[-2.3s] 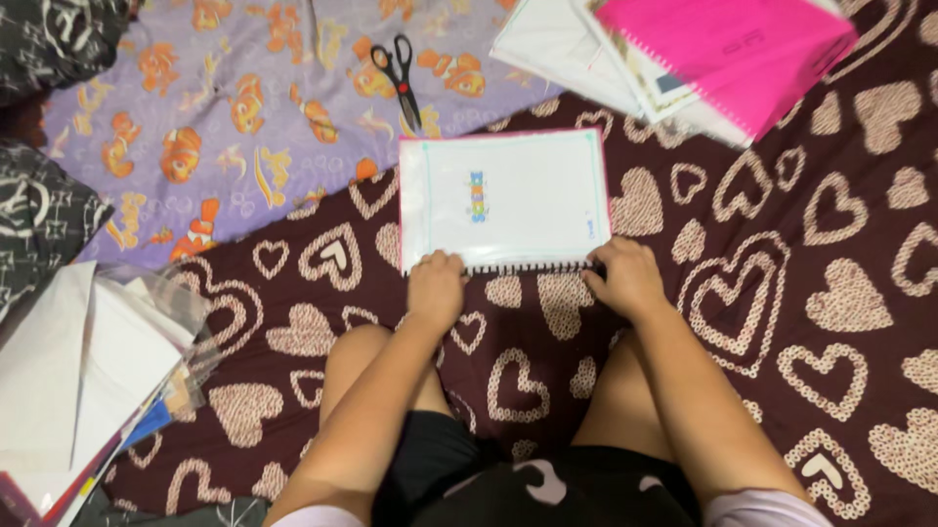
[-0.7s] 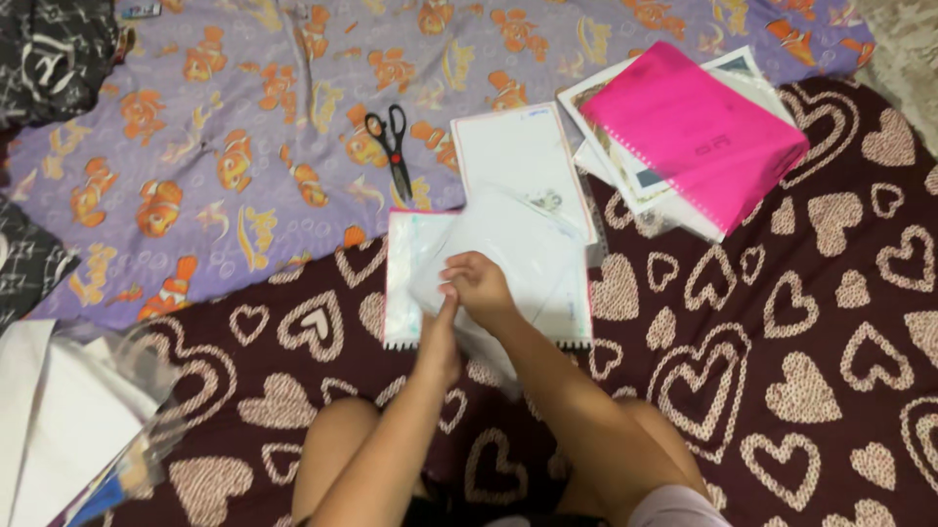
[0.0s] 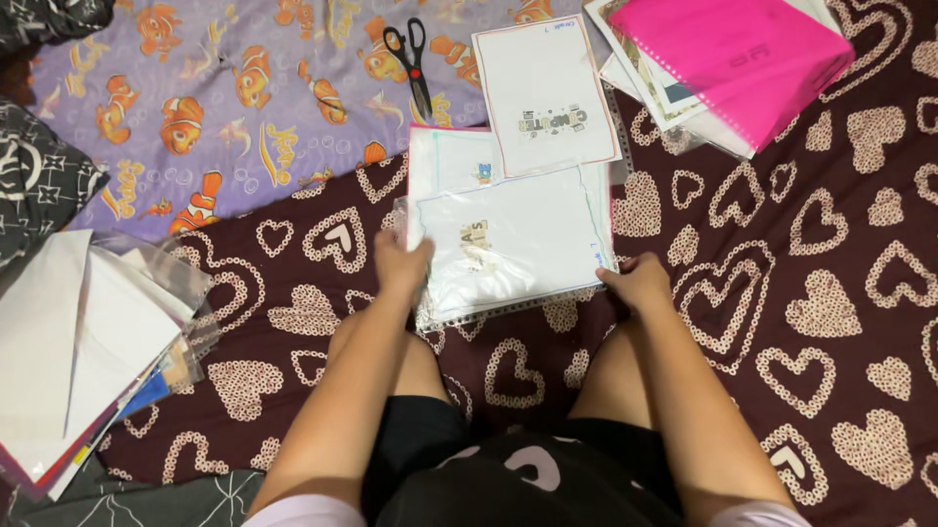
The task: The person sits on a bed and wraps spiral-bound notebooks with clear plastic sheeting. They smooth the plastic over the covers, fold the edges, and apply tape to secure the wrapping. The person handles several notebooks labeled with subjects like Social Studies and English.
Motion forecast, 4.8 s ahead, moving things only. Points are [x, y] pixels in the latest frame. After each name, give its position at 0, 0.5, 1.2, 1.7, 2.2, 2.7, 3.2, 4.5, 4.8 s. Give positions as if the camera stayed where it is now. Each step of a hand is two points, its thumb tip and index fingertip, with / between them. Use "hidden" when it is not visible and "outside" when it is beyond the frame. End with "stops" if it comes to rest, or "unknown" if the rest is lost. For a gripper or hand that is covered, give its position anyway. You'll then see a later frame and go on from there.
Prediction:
Social Studies page in clear plastic sleeve: [506, 244] [489, 228] [479, 211] [508, 189] stops
left hand: [428, 243]/[396, 234] [426, 282]/[413, 281] [456, 295]/[451, 297] [421, 241]/[414, 236] [407, 247]/[401, 239] [404, 249]/[408, 242] [401, 250]/[408, 240] [424, 256]/[414, 239] [422, 255]/[412, 243]
right hand: [601, 271]/[633, 267] [589, 231]/[595, 232] [579, 187]/[579, 180] [607, 247]/[607, 242] [607, 253]/[610, 250] stops

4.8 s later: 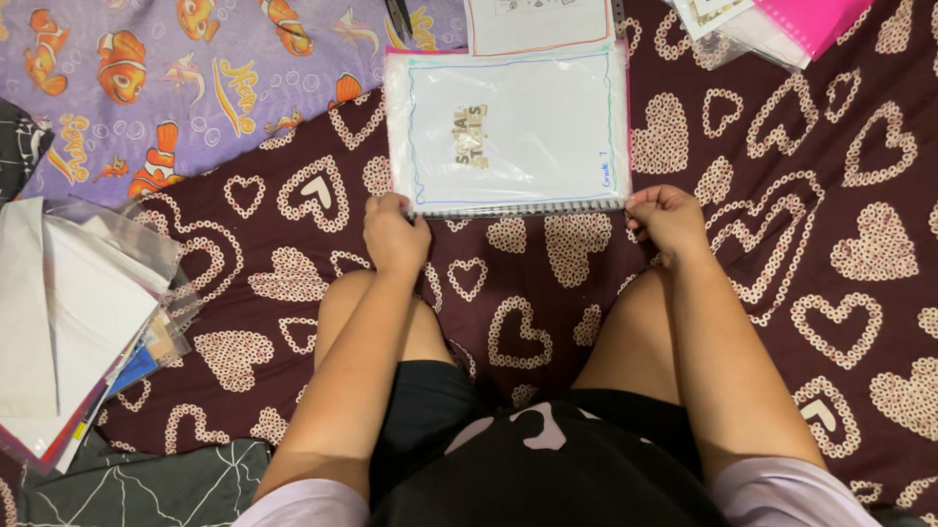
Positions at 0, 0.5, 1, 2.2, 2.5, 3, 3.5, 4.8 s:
left hand: [418, 217]/[405, 205] [419, 218]/[404, 201] [543, 244]/[574, 201] [567, 245]/[580, 207] [569, 242]/[580, 205] [564, 248]/[581, 208] [564, 247]/[579, 207] [522, 223]/[520, 216]
right hand: [629, 204]/[631, 201] [631, 207]/[632, 204] [628, 214]/[628, 210] [627, 212]/[623, 209] [626, 210]/[624, 210] [628, 205]/[627, 206] [632, 188]/[634, 189] [555, 211]/[559, 209]

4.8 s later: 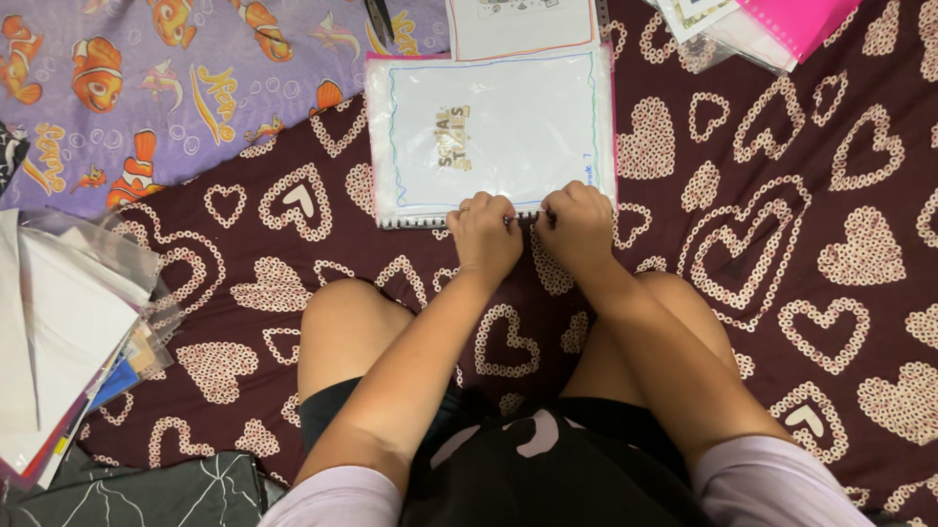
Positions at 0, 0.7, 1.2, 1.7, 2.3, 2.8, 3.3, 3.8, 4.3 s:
left hand: [512, 224]/[510, 217] [491, 225]/[494, 219] [507, 224]/[505, 214] [485, 230]/[484, 222] [470, 235]/[464, 213] [457, 225]/[455, 214] [409, 221]/[389, 211] [400, 223]/[394, 217] [391, 216]/[391, 220]
right hand: [545, 211]/[549, 209] [522, 226]/[528, 222] [519, 223]/[523, 218] [514, 234]/[518, 225] [509, 223]/[509, 216] [497, 227]/[501, 217] [499, 223]/[500, 212] [475, 228]/[479, 219] [473, 228]/[478, 219]

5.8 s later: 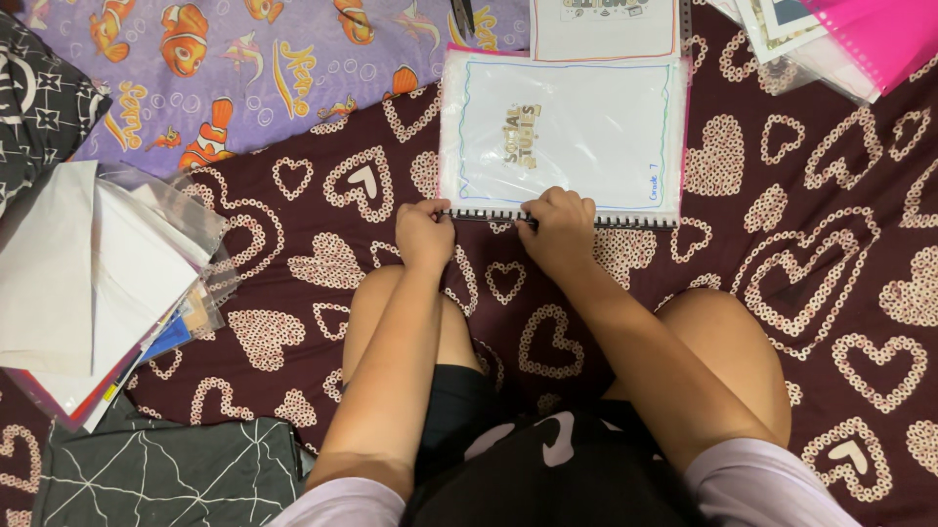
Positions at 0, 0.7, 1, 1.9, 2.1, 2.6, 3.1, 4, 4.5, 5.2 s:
Social Studies page in clear plastic sleeve: [561, 138] [569, 141] [570, 142] [576, 137] [576, 131] [580, 112] [566, 89] [566, 89] hidden hidden
Computer page in clear plastic sleeve: [607, 29] [607, 29] [607, 29] [607, 29] [607, 29] [607, 29] outside [577, 162] [568, 145] [568, 138]
left hand: [445, 216]/[444, 205] [501, 216]/[501, 215] [499, 217]/[500, 213] [506, 223]/[520, 208] [514, 231]/[534, 213] [526, 232]/[531, 205] [512, 244]/[527, 222] [473, 190]/[477, 180] [458, 207]/[456, 207] [449, 213]/[445, 209]
right hand: [517, 223]/[524, 210] [617, 225]/[613, 217] [618, 230]/[614, 213] [679, 205]/[683, 182] [663, 191]/[683, 189] [687, 152]/[696, 166] [672, 27]/[684, 37] [659, 197]/[657, 202] [659, 214]/[662, 218] [670, 220]/[672, 220]

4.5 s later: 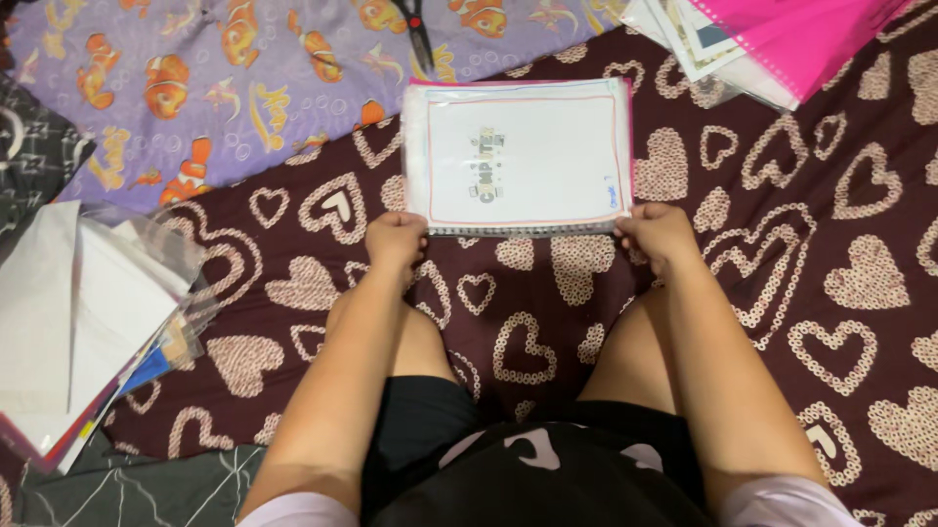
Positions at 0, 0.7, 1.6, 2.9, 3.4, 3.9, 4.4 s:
left hand: [424, 222]/[422, 222] [416, 228]/[413, 225] [410, 223]/[410, 219] [404, 227]/[407, 223] [403, 227]/[404, 218] [397, 226]/[402, 221] [425, 228]/[422, 223]

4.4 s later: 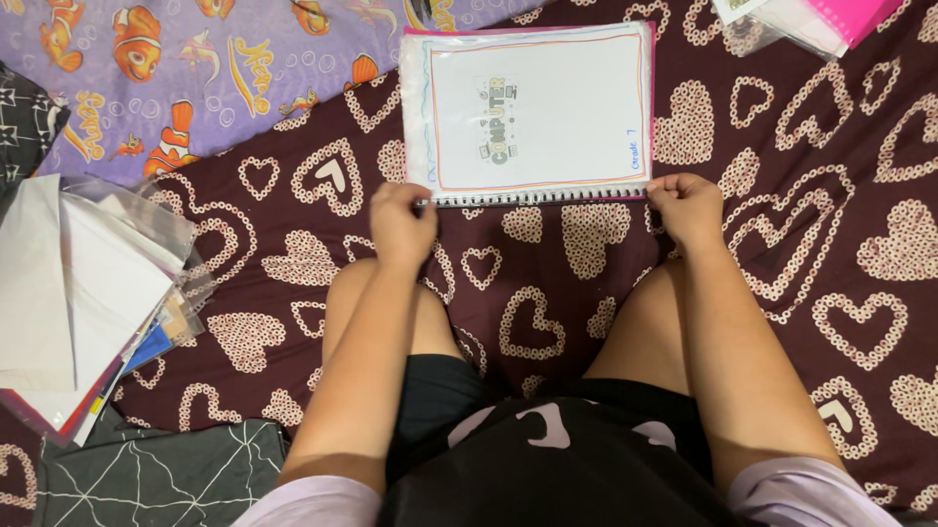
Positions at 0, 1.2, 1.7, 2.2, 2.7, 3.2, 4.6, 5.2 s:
left hand: [428, 202]/[424, 196] [423, 210]/[409, 200] [415, 212]/[411, 200] [414, 210]/[409, 203] [423, 216]/[417, 203] [413, 205]/[413, 206] [409, 206]/[414, 201] [461, 201]/[460, 199]
right hand: [650, 188]/[651, 188] [482, 216]/[475, 205] [451, 207]/[456, 199] [431, 212]/[435, 206] [430, 214]/[428, 202] [435, 218]/[431, 202] [442, 212]/[442, 197] [583, 206]/[587, 188]

